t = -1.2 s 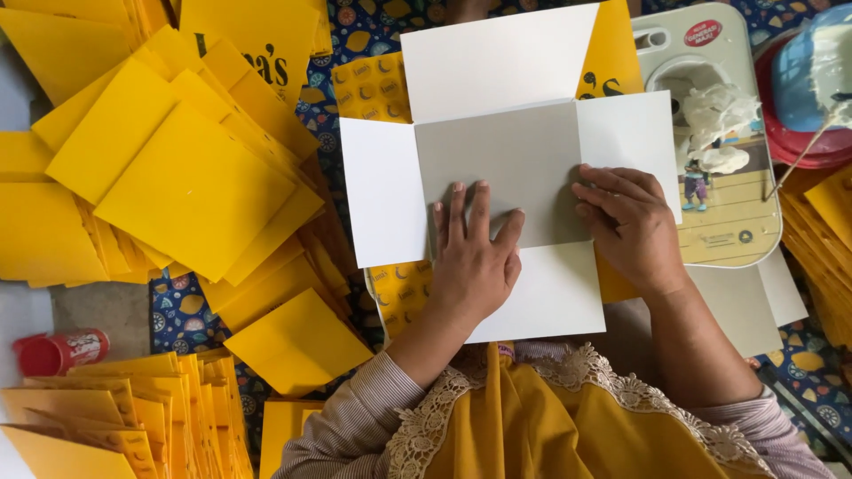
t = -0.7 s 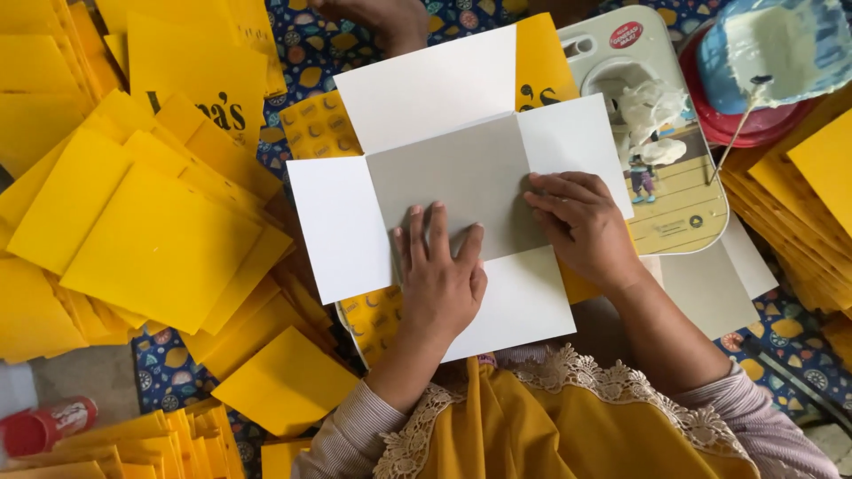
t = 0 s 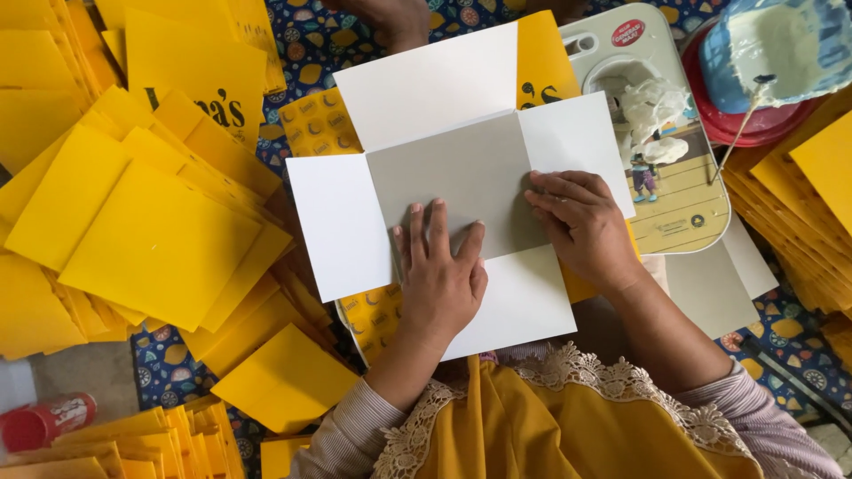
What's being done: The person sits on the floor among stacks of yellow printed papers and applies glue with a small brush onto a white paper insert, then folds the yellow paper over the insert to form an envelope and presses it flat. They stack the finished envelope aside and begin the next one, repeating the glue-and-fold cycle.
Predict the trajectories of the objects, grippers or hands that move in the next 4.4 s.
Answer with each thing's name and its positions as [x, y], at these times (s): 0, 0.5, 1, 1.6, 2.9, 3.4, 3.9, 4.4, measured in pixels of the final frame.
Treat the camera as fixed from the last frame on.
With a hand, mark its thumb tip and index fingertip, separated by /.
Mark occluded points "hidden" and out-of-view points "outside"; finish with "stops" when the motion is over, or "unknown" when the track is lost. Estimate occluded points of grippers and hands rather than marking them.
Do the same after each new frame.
small glue brush with thin wooden handle: [736, 134] [736, 134] [759, 117] [830, 58] [552, 158] [543, 179] [491, 160] [512, 241]
left hand: [479, 257]/[478, 226] [478, 257]/[479, 223] [481, 266]/[483, 230] [477, 273]/[482, 236] [476, 257]/[478, 228] [477, 256]/[477, 227] [476, 259]/[457, 230] [470, 255]/[459, 230]
right hand: [538, 207]/[528, 193] [551, 206]/[544, 192] [744, 141]/[751, 147] outside [574, 147]/[571, 149] [556, 166]/[559, 171] [513, 145]/[511, 150] [530, 227]/[527, 230]

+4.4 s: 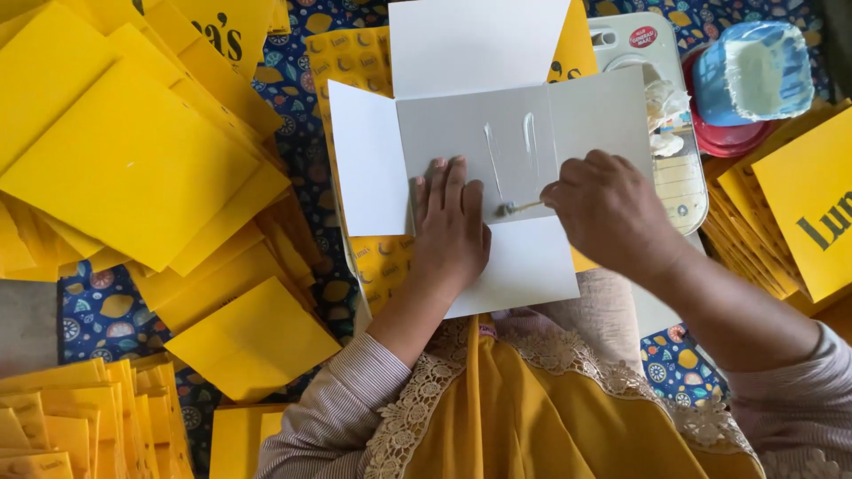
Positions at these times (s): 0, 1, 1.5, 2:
small glue brush with thin wooden handle: [534, 205] [552, 162] [550, 126] [520, 109]
right hand: [554, 192]/[549, 196] [582, 145]/[588, 169] [582, 102]/[595, 120] [546, 97]/[549, 107]

